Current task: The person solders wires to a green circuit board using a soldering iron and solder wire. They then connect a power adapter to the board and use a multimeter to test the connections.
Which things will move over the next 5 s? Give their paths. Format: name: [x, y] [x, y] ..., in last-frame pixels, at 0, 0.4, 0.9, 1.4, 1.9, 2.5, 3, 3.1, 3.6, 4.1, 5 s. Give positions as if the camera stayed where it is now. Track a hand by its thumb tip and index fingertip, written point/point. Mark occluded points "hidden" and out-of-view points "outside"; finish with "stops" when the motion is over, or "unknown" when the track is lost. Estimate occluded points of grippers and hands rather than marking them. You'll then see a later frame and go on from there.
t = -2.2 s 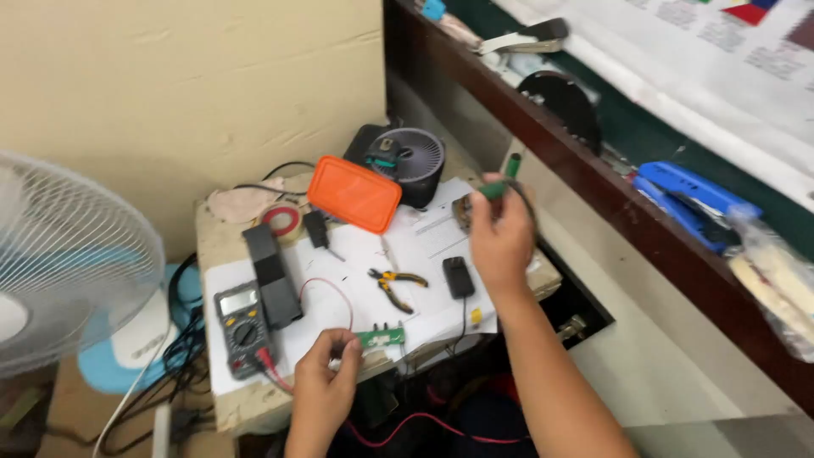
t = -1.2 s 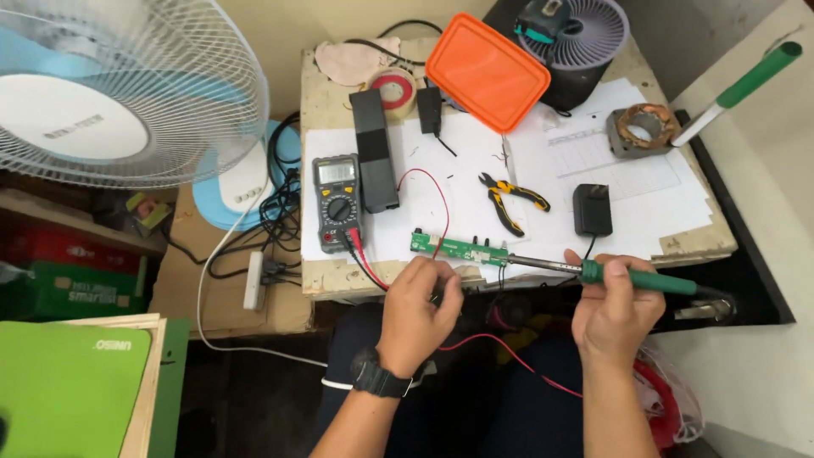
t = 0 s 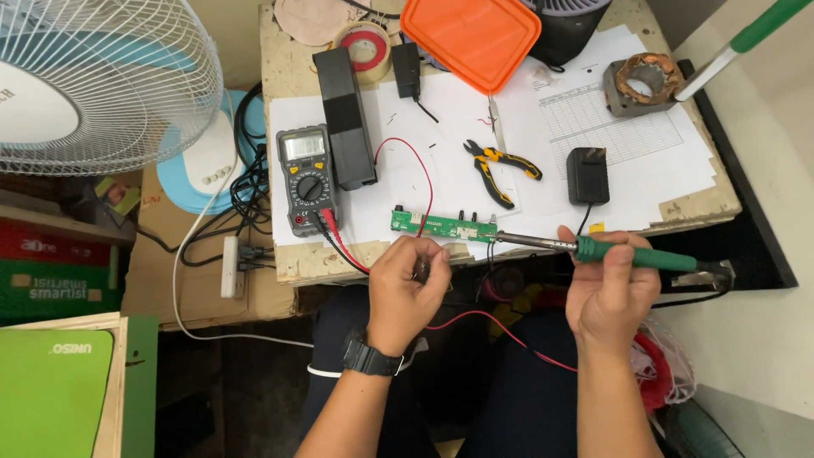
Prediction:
green-handled soldering iron: [590, 251] [593, 253] [579, 261] [576, 262] [573, 261] [572, 261] [573, 262] [573, 262] [573, 262] [581, 279] [563, 300]
right hand: [621, 240]/[606, 242] [619, 239]/[613, 249] [601, 248]/[602, 256] [599, 251]/[599, 256] [595, 251]/[594, 255] [594, 251]/[594, 255] [594, 252]/[593, 256] [595, 252]/[593, 256] [596, 251]/[594, 257] [600, 283]/[602, 278] [578, 309]/[587, 300]

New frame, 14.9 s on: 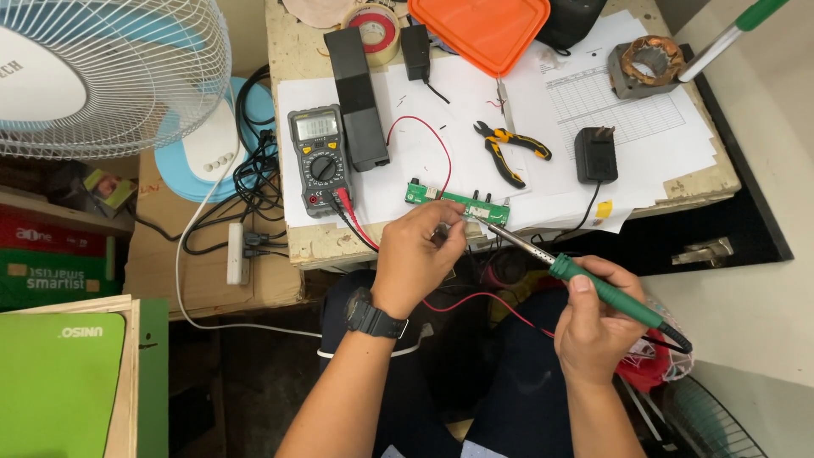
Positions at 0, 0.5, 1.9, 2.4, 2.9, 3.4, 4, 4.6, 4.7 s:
green-handled soldering iron: [565, 268] [592, 269] [638, 295] [514, 214] [531, 222] [570, 217] [525, 170] [518, 156] [517, 154]
small bundle of silver solder wire: [441, 232] [436, 228] [466, 181] stops
thin red and white wire: [440, 193] [440, 193] [440, 193] [428, 226] [437, 262] [410, 216] [430, 212] stops
left hand: [460, 226]/[458, 228] [460, 222]/[460, 230] [351, 201]/[358, 140] [391, 259]/[420, 190] [453, 282]/[453, 228] [421, 238]/[428, 228] [429, 218]/[430, 215] stops
right hand: [581, 278]/[590, 266] [608, 278]/[616, 268] [660, 319]/[663, 296] [438, 262]/[470, 229] [466, 261]/[495, 236] [519, 242]/[533, 232] [489, 209]/[493, 189] [492, 194]/[490, 177] [492, 191]/[489, 174]

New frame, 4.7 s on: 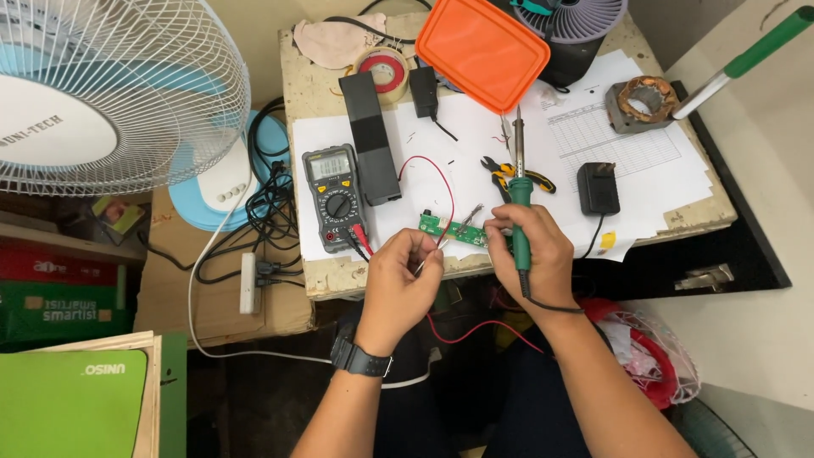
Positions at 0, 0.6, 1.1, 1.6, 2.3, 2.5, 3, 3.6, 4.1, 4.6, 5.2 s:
green-handled soldering iron: [520, 192] [516, 186] [489, 170] [478, 172] [555, 170] [568, 218] [577, 267] [587, 306] [548, 254] [555, 261] [555, 276]
small bundle of silver solder wire: [473, 214] [473, 214] [473, 212] [476, 197] [478, 178] stops
thin red and white wire: [438, 246] [435, 247] [436, 247] [438, 248] [438, 249] [439, 249] [436, 251] [456, 254] [462, 262] [466, 262] [465, 269]
left hand: [436, 254]/[436, 255] [435, 254]/[434, 256] [435, 255]/[434, 257] [435, 255]/[435, 258] [436, 257]/[435, 261] [436, 256]/[435, 261] [438, 259]/[436, 265] [472, 276]/[473, 287] [490, 296]/[488, 296] [484, 291]/[481, 290] [473, 311]/[476, 307]
right hand: [497, 226]/[495, 211] [488, 222]/[490, 204] [480, 215]/[471, 198] [475, 219]/[466, 206] [534, 201]/[525, 196] [536, 244]/[532, 245] [572, 308]/[561, 291] [558, 343]/[564, 330] [502, 295]/[524, 269] [505, 299]/[529, 277] [502, 307]/[530, 293]

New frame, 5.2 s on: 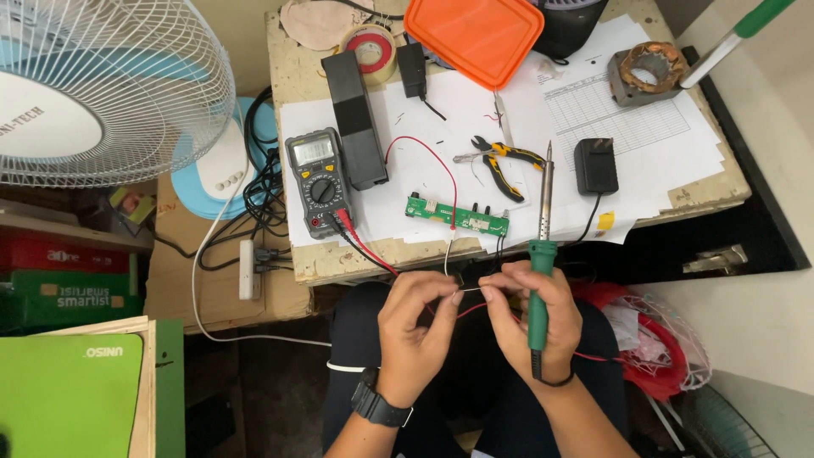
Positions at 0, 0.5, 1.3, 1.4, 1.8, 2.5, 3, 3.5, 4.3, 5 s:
green-handled soldering iron: [542, 257] [546, 280] [565, 283] [567, 281] [563, 270] [589, 259] [599, 255] [588, 237] [581, 231] [576, 230]
thin red and white wire: [449, 252] [446, 265] [428, 249] [432, 237] [437, 244] [434, 245] [444, 237] stops
left hand: [455, 294]/[457, 290] [446, 323]/[448, 324] [451, 273]/[454, 269] [444, 263]/[444, 255] [444, 252]/[441, 246] [437, 250]/[441, 246] [452, 240]/[451, 239] [459, 236]/[452, 242] [460, 232]/[455, 237] [462, 234]/[456, 236]
right hand: [488, 290]/[514, 275] [492, 310]/[516, 302] [516, 314]/[536, 303] [522, 314]/[542, 301] [568, 313]/[582, 269] [598, 275]/[608, 253] [615, 256]/[614, 249] [604, 229]/[599, 228] [597, 223]/[593, 224] [590, 220]/[589, 220]

